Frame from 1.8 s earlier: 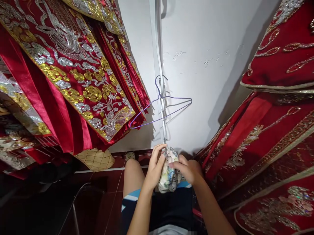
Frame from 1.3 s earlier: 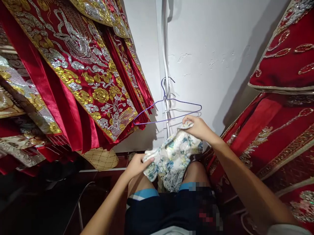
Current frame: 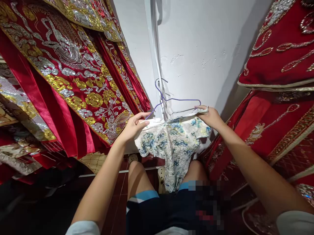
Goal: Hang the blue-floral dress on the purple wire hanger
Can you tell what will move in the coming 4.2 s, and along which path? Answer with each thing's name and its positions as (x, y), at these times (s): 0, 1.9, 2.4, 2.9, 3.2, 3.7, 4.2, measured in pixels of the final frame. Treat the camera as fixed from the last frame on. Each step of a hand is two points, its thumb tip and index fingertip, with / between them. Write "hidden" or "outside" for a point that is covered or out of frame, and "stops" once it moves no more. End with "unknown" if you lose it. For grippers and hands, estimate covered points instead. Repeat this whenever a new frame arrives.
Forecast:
blue-floral dress: (174, 145) (161, 156) (133, 191) (169, 139) (169, 145) (159, 139) (165, 139)
purple wire hanger: (166, 106) hidden (137, 155) (175, 99) (165, 107) (162, 98) (164, 102)
right hand: (194, 114)/(197, 106) (190, 142)/(160, 146) (184, 139)/(185, 148) (220, 107)/(215, 112) (214, 117)/(211, 119) (171, 148)/(171, 154) (177, 157)/(183, 162)

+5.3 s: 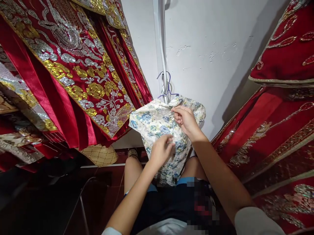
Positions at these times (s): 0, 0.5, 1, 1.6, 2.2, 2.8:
blue-floral dress: (166, 129) (167, 134) (175, 132) (175, 166) (175, 158) (165, 146)
purple wire hanger: (168, 96) (168, 96) (168, 96) (168, 96) (168, 96) (170, 104)
left hand: (172, 142)/(173, 137) (148, 100)/(151, 102) (145, 134)/(144, 135) (178, 149)/(180, 152) (151, 160)/(145, 166) (139, 134)/(140, 137)
right hand: (172, 109)/(174, 111) (170, 120)/(173, 123) (176, 139)/(179, 144) (172, 163)/(170, 155) (184, 131)/(185, 126) (178, 118)/(181, 122)

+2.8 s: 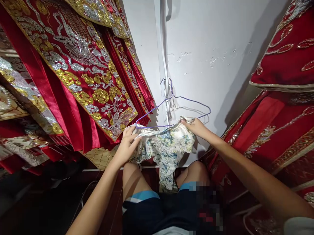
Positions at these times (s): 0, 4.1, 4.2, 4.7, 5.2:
purple wire hanger: (172, 108) (164, 108) stops
right hand: (180, 122)/(183, 126) (176, 156)/(180, 164) stops

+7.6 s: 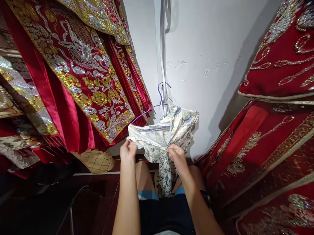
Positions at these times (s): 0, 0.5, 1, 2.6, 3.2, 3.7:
blue-floral dress: (166, 138) (180, 145) (174, 174) (169, 146) (167, 143) (164, 146)
purple wire hanger: (160, 112) (160, 112) (160, 112) (167, 110) (163, 106) (161, 107)
right hand: (168, 150)/(169, 154) (175, 162)/(179, 170) (179, 154)/(168, 159) (195, 120)/(204, 105) (198, 119)/(194, 119) (200, 121)/(189, 120)

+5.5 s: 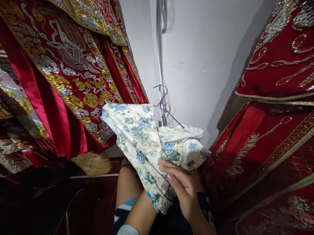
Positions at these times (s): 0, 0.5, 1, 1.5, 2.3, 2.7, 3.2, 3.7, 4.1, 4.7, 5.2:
blue-floral dress: (153, 149) (157, 145) (157, 144) (156, 143) (162, 140) (162, 138) (160, 142) (170, 140) (174, 143) (170, 168) (180, 180)
right hand: (168, 176)/(160, 169) (174, 171)/(165, 168) (172, 160)/(173, 156) (169, 155)/(172, 163) (166, 121)/(170, 126) (167, 117)/(168, 120) (164, 128)/(166, 133) (170, 153)/(172, 158) (178, 154)/(181, 161) (167, 163)/(165, 158) (181, 169)/(181, 169)

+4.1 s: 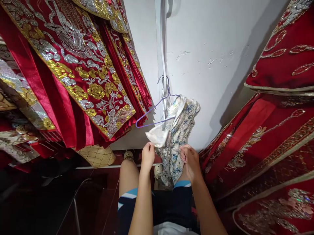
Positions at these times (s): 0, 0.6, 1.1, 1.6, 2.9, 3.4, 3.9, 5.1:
blue-floral dress: (176, 137) (173, 160) (182, 171) (161, 150) (174, 143) (171, 139) (171, 141) hidden
purple wire hanger: (162, 108) (162, 108) (162, 108) (162, 108) (173, 102) (168, 101) (167, 99) hidden
left hand: (155, 144)/(156, 148) (173, 152)/(174, 157) (166, 173)/(166, 178) (132, 142)/(132, 146) (149, 111)/(150, 114) (136, 115)/(135, 112) (139, 124)/(137, 121) unknown
right hand: (180, 148)/(183, 154) (169, 156)/(167, 151) (183, 161)/(183, 161) (172, 121)/(171, 121) (198, 112)/(203, 104) unknown

